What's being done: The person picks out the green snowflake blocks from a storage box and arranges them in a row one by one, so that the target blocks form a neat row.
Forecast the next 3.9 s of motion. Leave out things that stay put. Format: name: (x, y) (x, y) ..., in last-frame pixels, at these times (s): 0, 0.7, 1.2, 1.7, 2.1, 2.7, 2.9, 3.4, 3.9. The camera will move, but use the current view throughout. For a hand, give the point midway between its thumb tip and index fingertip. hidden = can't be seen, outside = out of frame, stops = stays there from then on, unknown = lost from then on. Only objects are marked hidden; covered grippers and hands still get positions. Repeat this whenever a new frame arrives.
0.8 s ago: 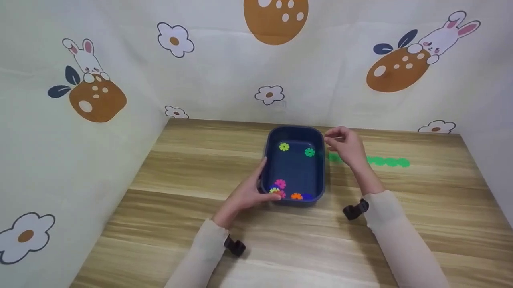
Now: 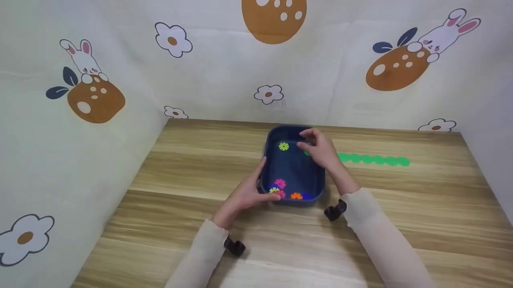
green snowflake block: (308, 153) (300, 159) (295, 163) (287, 166) (284, 160) (297, 146) (303, 143) (318, 137) (346, 133)
right hand: (297, 141) (291, 151) (292, 163) (285, 165) (282, 158) (297, 144) (303, 141) (318, 135) (345, 132)

